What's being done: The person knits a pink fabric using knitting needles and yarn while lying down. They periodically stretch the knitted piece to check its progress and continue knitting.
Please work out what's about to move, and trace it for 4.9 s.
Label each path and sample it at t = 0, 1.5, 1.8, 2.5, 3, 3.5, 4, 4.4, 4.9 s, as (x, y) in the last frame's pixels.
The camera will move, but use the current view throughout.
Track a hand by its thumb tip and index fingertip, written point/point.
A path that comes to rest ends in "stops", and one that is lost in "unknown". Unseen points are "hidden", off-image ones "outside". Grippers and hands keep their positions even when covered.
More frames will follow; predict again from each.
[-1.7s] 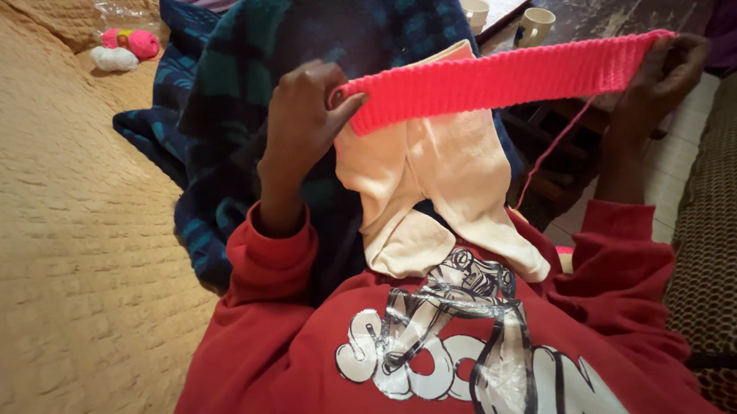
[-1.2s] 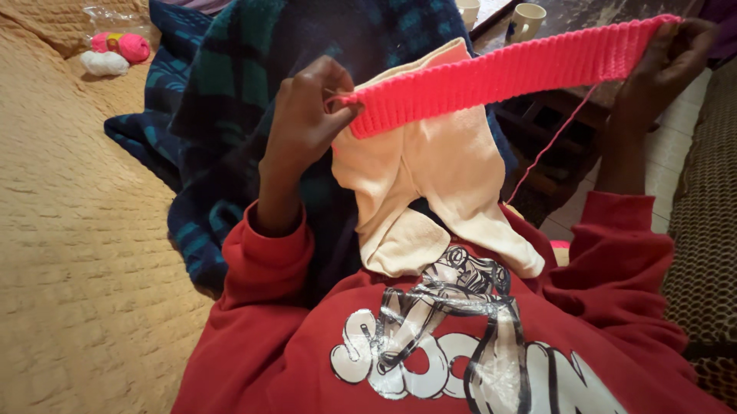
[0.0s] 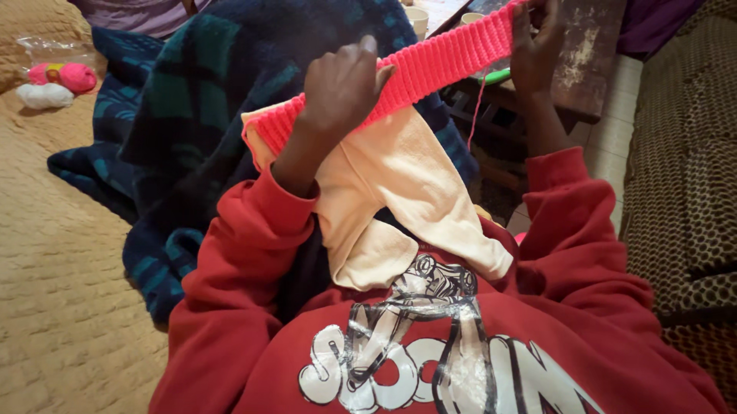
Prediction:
pink ribbed knitted strip: (397, 80) (473, 307) (472, 309) (491, 317) (475, 324) (454, 322) (465, 320) (456, 306) (386, 225)
cream baby pants: (380, 178) (375, 264) (404, 254) (414, 261) (403, 263) (410, 273) (425, 279) (409, 274) (350, 243)
thin metal crochet hook: hidden (392, 191) (408, 184) hidden hidden (375, 207) (375, 212) (376, 215) (302, 153)
left hand: (392, 66)/(367, 56) (299, 303)/(288, 275) (313, 270)/(292, 252) (334, 290)/(323, 274) (317, 297)/(330, 273) (331, 273)/(326, 228) (353, 275)/(351, 210) (355, 252)/(357, 221) (311, 192)/(298, 162)
right hand: (518, 6)/(521, 9) (393, 208)/(385, 210) (403, 202)/(396, 206) (403, 206)/(394, 205) (410, 198)/(402, 196) (371, 232)/(354, 226) (367, 235)/(370, 211) (399, 225)/(416, 184) (472, 294)/(459, 279)

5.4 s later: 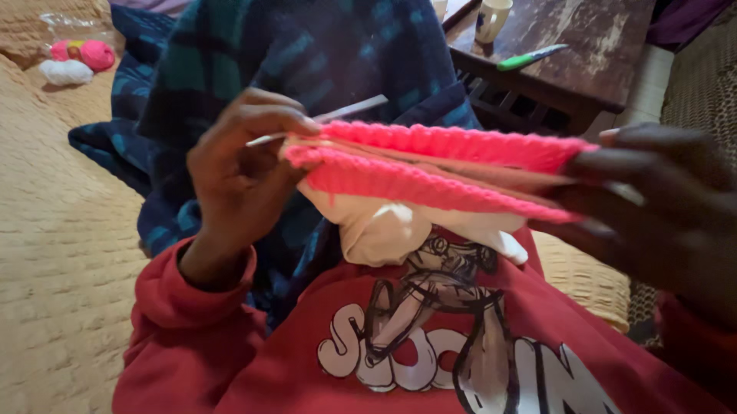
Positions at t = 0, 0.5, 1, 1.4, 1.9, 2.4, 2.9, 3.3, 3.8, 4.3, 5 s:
pink ribbed knitted strip: (438, 173) (507, 67) outside outside outside (356, 158) (389, 170) (393, 127) (734, 45) (543, 123) (505, 144)
cream baby pants: (403, 219) (454, 161) (579, 17) (566, 117) (535, 103) (403, 193) (423, 198) (431, 160) (412, 102) (368, 92) (368, 92)
thin metal crochet hook: (322, 118) hidden hidden hidden hidden hidden (404, 71) outside hidden hidden (568, 29)
left hand: (320, 160)/(311, 131) (392, 54)/(391, 12) outside outside outside (348, 80)/(361, 63) (372, 89)/(392, 45) (386, 81)/outside (338, 70)/(327, 5) (578, 37)/outside (510, 61)/(504, 44)
right hand: (563, 235)/(551, 203) (598, 112)/(648, 50) outside outside (716, 77)/outside (417, 78)/(397, 39) (392, 79)/(387, 62) outside outside outside (566, 0)/outside

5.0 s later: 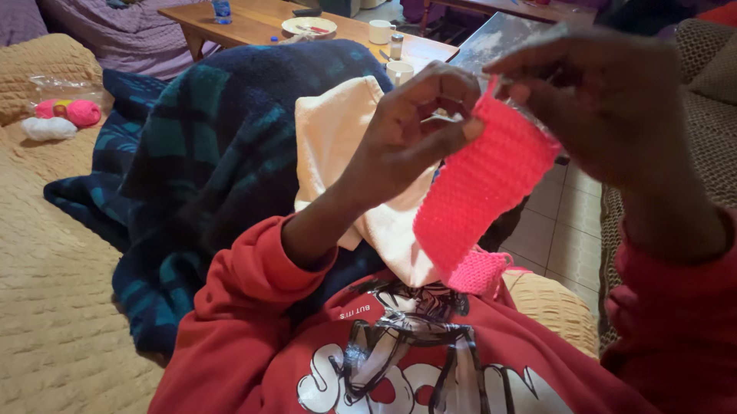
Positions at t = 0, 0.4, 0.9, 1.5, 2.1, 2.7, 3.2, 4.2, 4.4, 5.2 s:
pink ribbed knitted strip: (478, 195) (479, 232) (485, 229) (460, 222) (451, 237) (447, 238) (447, 235) (453, 240) (446, 236) (443, 246)
thin metal crochet hook: (518, 107) (499, 166) (510, 140) (509, 146) (488, 199) (474, 215) (470, 202) (472, 174) (479, 198) (467, 212)
left hand: (475, 132)/(470, 118) (451, 148)/(444, 137) (474, 203)/(469, 137) (462, 185)/(468, 122) (450, 210)/(450, 169) (452, 225)/(447, 183) (453, 211)/(447, 170) (462, 224)/(470, 184) (459, 217)/(448, 158) (441, 221)/(445, 204)
right hand: (513, 87)/(512, 68) (500, 178)/(500, 163) (506, 155)/(517, 139) (512, 151)/(511, 133) (485, 210)/(500, 194) (505, 217)/(487, 217) (477, 207)/(480, 205) (483, 201)/(486, 185) (479, 200)/(508, 184) (482, 219)/(478, 203)

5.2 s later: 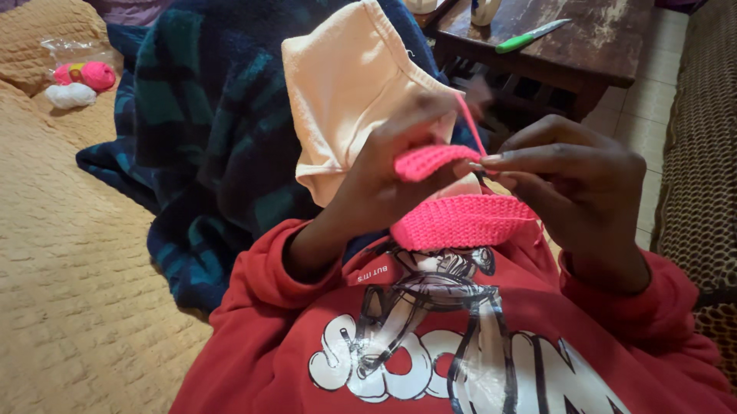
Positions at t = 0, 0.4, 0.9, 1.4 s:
thin metal crochet hook: (484, 167) (489, 172) (497, 179) (497, 184)
left hand: (454, 177)/(460, 155) (457, 181)/(422, 131) (458, 201)/(420, 63) (460, 206)/(433, 109)
right hand: (503, 175)/(498, 154) (491, 177)/(498, 147) (517, 177)/(524, 165) (514, 186)/(508, 180)

